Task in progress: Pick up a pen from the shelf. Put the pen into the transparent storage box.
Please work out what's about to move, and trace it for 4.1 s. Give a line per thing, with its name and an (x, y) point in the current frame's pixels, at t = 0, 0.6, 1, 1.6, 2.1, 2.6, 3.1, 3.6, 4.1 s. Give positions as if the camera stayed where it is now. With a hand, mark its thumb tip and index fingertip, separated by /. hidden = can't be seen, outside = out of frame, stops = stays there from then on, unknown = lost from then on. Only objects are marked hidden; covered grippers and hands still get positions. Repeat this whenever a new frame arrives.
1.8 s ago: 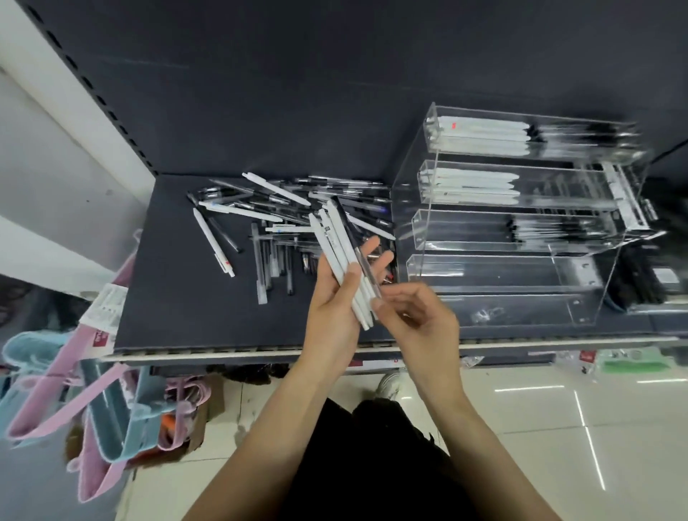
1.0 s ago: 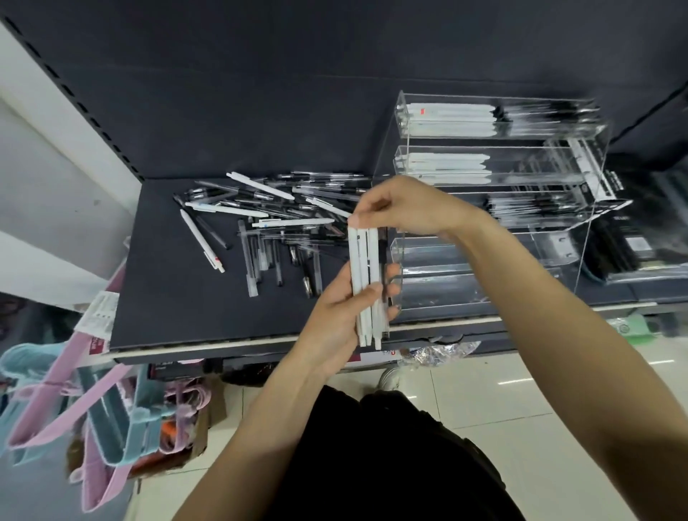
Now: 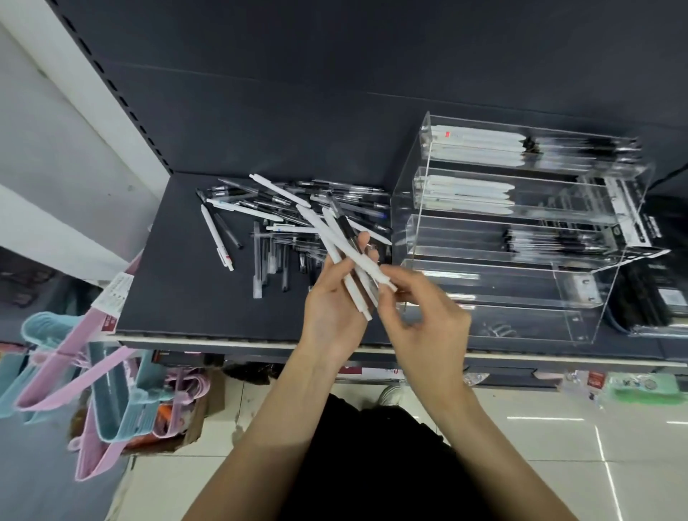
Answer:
bunch of white pens: (346, 258) (337, 252) (385, 276) (442, 288) (499, 261) (497, 265) (501, 268) (507, 268) (513, 235)
clear pen with black grip: (353, 242) (347, 228) (406, 281) (454, 301) (629, 253) (556, 303) (529, 297) (540, 297) (549, 281)
left hand: (360, 257)/(369, 235) (357, 251)/(369, 222) (401, 283)/(414, 253) (458, 297)/(481, 283) (507, 263)/(521, 254) (503, 260)/(511, 248) (505, 266)/(515, 254) (512, 268)/(523, 257) (511, 244)/(512, 223)
right hand: (388, 284)/(386, 267) (378, 301)/(367, 288) (405, 207)/(400, 185) (474, 264)/(466, 248) (675, 265)/(685, 258) (590, 292)/(583, 285) (597, 306)/(567, 288) (596, 292)/(563, 285) (561, 226)/(566, 218)

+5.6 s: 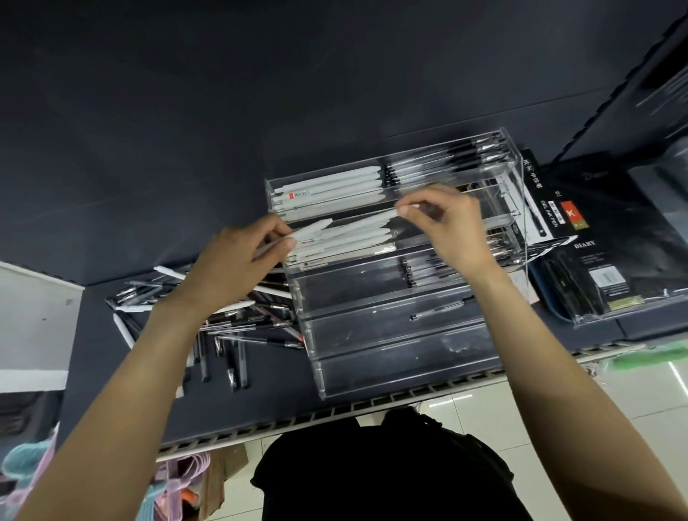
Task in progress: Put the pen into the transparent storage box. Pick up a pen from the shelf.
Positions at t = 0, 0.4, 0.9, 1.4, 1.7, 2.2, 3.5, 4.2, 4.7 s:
bunch of white pens: (323, 229) (325, 224) (352, 227) (353, 233) (353, 233) hidden hidden hidden hidden
frosted gray pen: (176, 357) (176, 357) (176, 357) (176, 357) (176, 357) (176, 357) (176, 356) (166, 389) (124, 396)
bunch of black and clear pens: hidden hidden hidden hidden hidden hidden (245, 329) (235, 334) (180, 337)
left hand: (294, 239)/(289, 238) (323, 228)/(319, 221) (354, 243)/(355, 235) (333, 248)/(348, 239) (333, 248)/(341, 231) (183, 374)/(169, 360) (192, 363)/(170, 357) (179, 377)/(164, 391) (127, 367)/(143, 368)
right hand: (398, 211)/(395, 203) (370, 224)/(370, 224) (426, 230)/(419, 228) (423, 233)/(416, 228) (421, 236)/(410, 228) (260, 368)/(252, 341) (236, 342)/(247, 324) (222, 336)/(248, 347) (195, 351)/(196, 356)

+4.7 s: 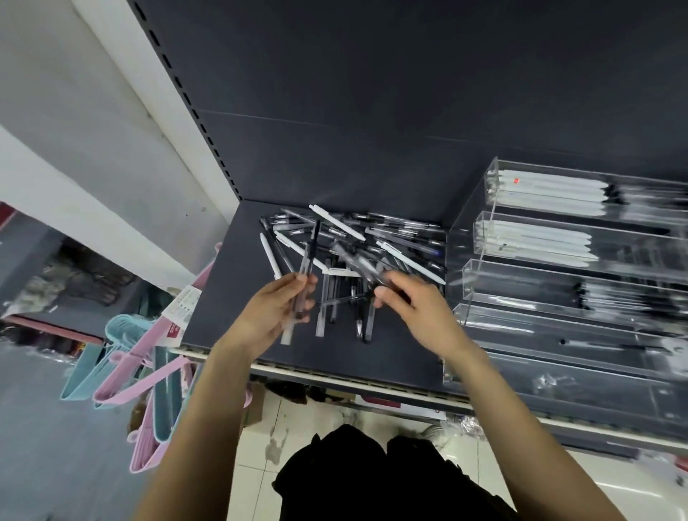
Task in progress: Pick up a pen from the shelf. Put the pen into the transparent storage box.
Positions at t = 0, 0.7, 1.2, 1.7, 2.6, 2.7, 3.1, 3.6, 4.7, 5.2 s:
frosted gray pen: (297, 301) (351, 295) (356, 303) (383, 312) (450, 317) (455, 307) (475, 229) (404, 273) outside (645, 257)
bunch of black and clear pens: (365, 269) (386, 276) (398, 276) (418, 297) (474, 334) (467, 330) (398, 287) (386, 277) (599, 289) (602, 262)
left hand: (304, 277)/(319, 283) (376, 288)/(385, 302) (385, 293)/(399, 292) (414, 304)/(431, 308) (470, 347)/(487, 353) (461, 346)/(474, 354) (410, 302)/(425, 290) (409, 292)/(416, 277) (576, 307)/(606, 307) (586, 283)/(607, 277)
right hand: (376, 287)/(371, 291) (401, 269)/(405, 231) (413, 256)/(417, 252) (429, 280)/(433, 277) (469, 299)/(463, 288) (490, 276)/(483, 268) (490, 304)/(505, 304) (421, 328)/(428, 321) outside outside

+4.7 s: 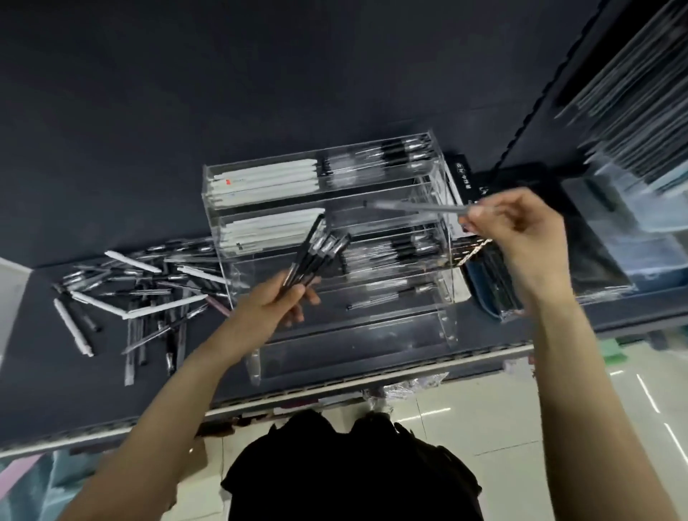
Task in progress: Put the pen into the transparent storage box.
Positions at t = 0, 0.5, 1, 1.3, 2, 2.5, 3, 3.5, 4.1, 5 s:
frosted gray pen: (419, 207) (378, 212) (384, 210) (386, 213) (391, 221) stops
bunch of black and clear pens: (314, 261) (306, 238) (313, 238) (322, 244) (335, 273) (362, 292) (344, 285) (377, 290) (385, 290) (405, 294)
left hand: (303, 283)/(320, 275) (302, 259)/(318, 247) (308, 257)/(321, 243) (314, 259)/(329, 244) (326, 293)/(340, 281) (349, 310)/(364, 302) (338, 296)/(348, 291) (360, 300)/(360, 300) (343, 284)/(349, 287) (400, 301)/(400, 297)
right hand: (468, 213)/(478, 207) (415, 194)/(411, 194) (405, 191)/(398, 189) (357, 230)/(354, 204) (461, 315)/(440, 313) (400, 296)/(402, 277) (438, 298)/(438, 299) (427, 293)/(430, 295) (443, 296)/(447, 294) (487, 312)/(476, 302)

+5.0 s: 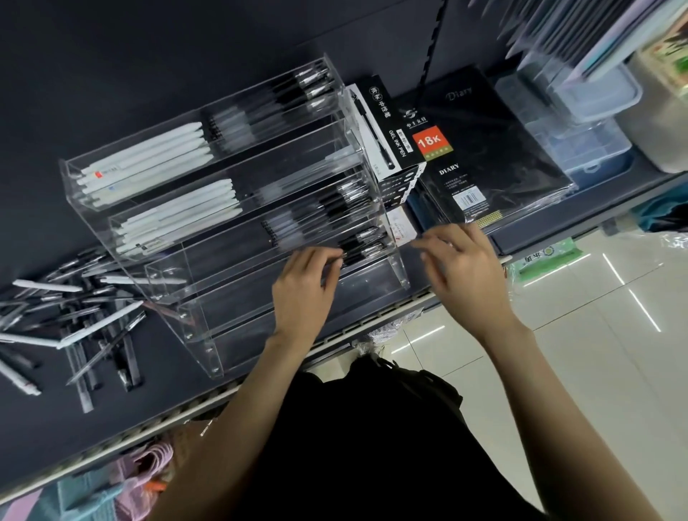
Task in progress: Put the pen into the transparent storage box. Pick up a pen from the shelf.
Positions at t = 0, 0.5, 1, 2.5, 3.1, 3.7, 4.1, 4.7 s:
white pen with orange label: (13, 376) (13, 376) (13, 376) (14, 363) (1, 427) (55, 428) (51, 372) (60, 396)
white pen with blue label: (101, 324) (101, 324) (101, 324) (80, 349) (60, 359) (40, 326) (61, 333) (52, 342)
dark translucent pen: hidden hidden hidden (2, 347) outside (58, 403) hidden hidden
clear pen with black grip: hidden hidden hidden (109, 348) (87, 355) (68, 325) (85, 340) (85, 357)
left hand: (339, 260)/(340, 255) (343, 270)/(343, 253) (109, 354)/(121, 341) (30, 352)/outside (3, 417)/outside (70, 404)/(58, 389) (56, 373)/(68, 363) (76, 376)/(87, 364)
right hand: (429, 252)/(417, 243) (430, 262)/(418, 252) (239, 306)/(223, 294) (99, 357)/(96, 334) (63, 370)/(71, 354) (49, 351)/(64, 348) (73, 349)/(62, 347) (58, 360)/(46, 359)

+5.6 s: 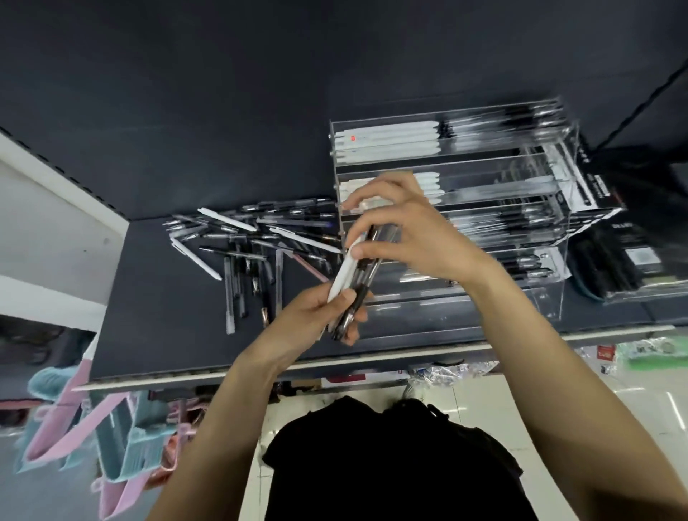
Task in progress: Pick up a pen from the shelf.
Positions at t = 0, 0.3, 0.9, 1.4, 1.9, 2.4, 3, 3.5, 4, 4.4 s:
white pen with orange label: (344, 279) (388, 247) (324, 216) (307, 232) (333, 252) (299, 250) (287, 228) (315, 251) (321, 257) (319, 260)
white pen with blue label: (349, 269) (378, 251) (297, 217) (285, 237) (313, 247) (276, 246) (268, 238) (292, 250) (300, 256) (307, 262)
dark translucent pen: hidden hidden (304, 210) (289, 229) (323, 242) (285, 241) (271, 226) (305, 245) (312, 250) (324, 271)
clear pen with black grip: (360, 288) (385, 283) (316, 200) (312, 220) (344, 261) (353, 173) (298, 224) (325, 256) (330, 258) (330, 267)
left hand: (353, 289)/(372, 297) (378, 285)/(393, 288) (330, 242)/(346, 228) (322, 254)/(337, 245) (336, 273)/(353, 262) (305, 263)/(322, 249) (306, 254)/(320, 237) (312, 278)/(330, 270) (313, 285)/(334, 277) (317, 292)/(331, 285)
right hand: (348, 254)/(346, 245) (409, 215)/(405, 210) (352, 262)/(354, 248) (337, 297)/(335, 278) (335, 210)/(332, 206) (390, 197)/(399, 188) (319, 276)/(327, 265) (307, 199)/(298, 186) (309, 215)/(304, 210) (331, 229)/(326, 221)

